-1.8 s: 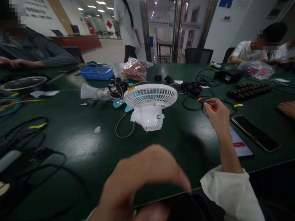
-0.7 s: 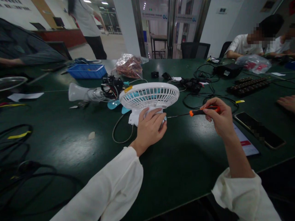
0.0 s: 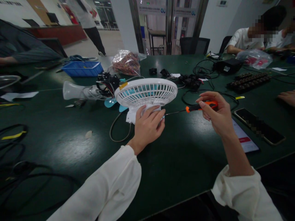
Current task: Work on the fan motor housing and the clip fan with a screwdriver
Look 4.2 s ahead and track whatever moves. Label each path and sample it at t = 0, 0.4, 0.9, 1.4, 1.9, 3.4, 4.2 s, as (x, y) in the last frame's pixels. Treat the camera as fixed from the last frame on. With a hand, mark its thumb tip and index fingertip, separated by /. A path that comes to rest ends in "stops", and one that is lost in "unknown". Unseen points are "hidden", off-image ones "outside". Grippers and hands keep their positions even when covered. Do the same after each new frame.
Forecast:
right hand: (200, 105)/(202, 97) (202, 103)/(202, 95) (200, 104)/(201, 100) (202, 105)/(202, 98) (203, 100)/(201, 96) (203, 100)/(202, 102) (211, 97)/(209, 104)

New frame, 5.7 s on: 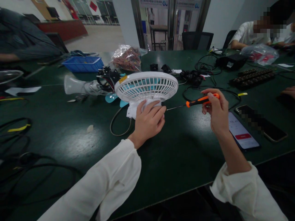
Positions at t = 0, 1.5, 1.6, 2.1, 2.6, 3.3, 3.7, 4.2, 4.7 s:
right hand: (208, 94)/(204, 95) (202, 96)/(199, 100) (202, 96)/(199, 100) (209, 94)/(204, 98) (209, 94)/(203, 98) (209, 96)/(203, 96) (209, 94)/(203, 97) (208, 97)/(204, 92) (207, 97)/(204, 92)

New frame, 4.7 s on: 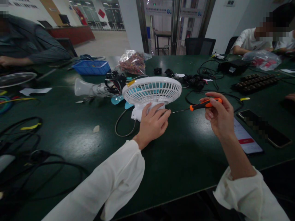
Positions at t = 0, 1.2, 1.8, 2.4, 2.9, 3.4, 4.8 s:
right hand: (211, 100)/(208, 96) (213, 100)/(212, 102) (211, 102)/(210, 100) (210, 101)/(207, 96) (210, 101)/(210, 92) stops

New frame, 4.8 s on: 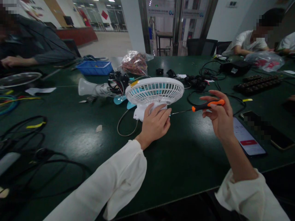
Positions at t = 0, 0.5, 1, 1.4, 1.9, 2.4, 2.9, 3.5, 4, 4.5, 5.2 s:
right hand: (210, 104)/(211, 93) (210, 104)/(211, 95) (210, 101)/(208, 96) (206, 104)/(207, 101) (210, 106)/(210, 94) (214, 106)/(208, 104) (211, 105)/(209, 100) (207, 103)/(208, 97) (207, 106)/(210, 96) (207, 105)/(210, 94) (207, 102)/(208, 96)

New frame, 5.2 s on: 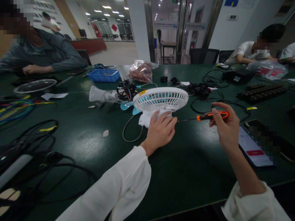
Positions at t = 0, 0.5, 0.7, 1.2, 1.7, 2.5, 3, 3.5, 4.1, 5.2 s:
orange and black screwdriver: (203, 117) (202, 117) (202, 117) (203, 117) (202, 117) (202, 115) (187, 126) stops
white clip fan with motor housing: (160, 107) (160, 107) (160, 107) (159, 107) (159, 108) (160, 107) (160, 108) (159, 109) (159, 108) (174, 87)
left hand: (172, 127)/(177, 120) (172, 127)/(177, 120) (172, 127)/(177, 120) (172, 127)/(177, 120) (172, 127)/(177, 120) (173, 127)/(177, 120) (172, 127)/(177, 117) (178, 148)/(186, 150) (194, 178)/(201, 177) (191, 159)/(192, 156)
right hand: (212, 110)/(213, 104) (213, 111)/(214, 105) (214, 113)/(215, 104) (213, 111)/(214, 104) (213, 111)/(211, 106) (209, 113)/(209, 107) (188, 138)/(181, 133) (183, 137)/(176, 133) (154, 137)/(151, 135) (168, 111)/(163, 108)

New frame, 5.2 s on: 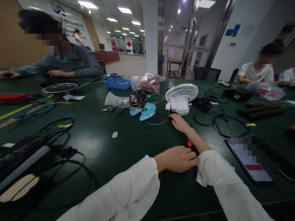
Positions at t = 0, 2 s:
left hand: (194, 166)/(194, 163) (189, 164)/(188, 163)
right hand: (174, 119)/(169, 116) (151, 114)/(152, 115)

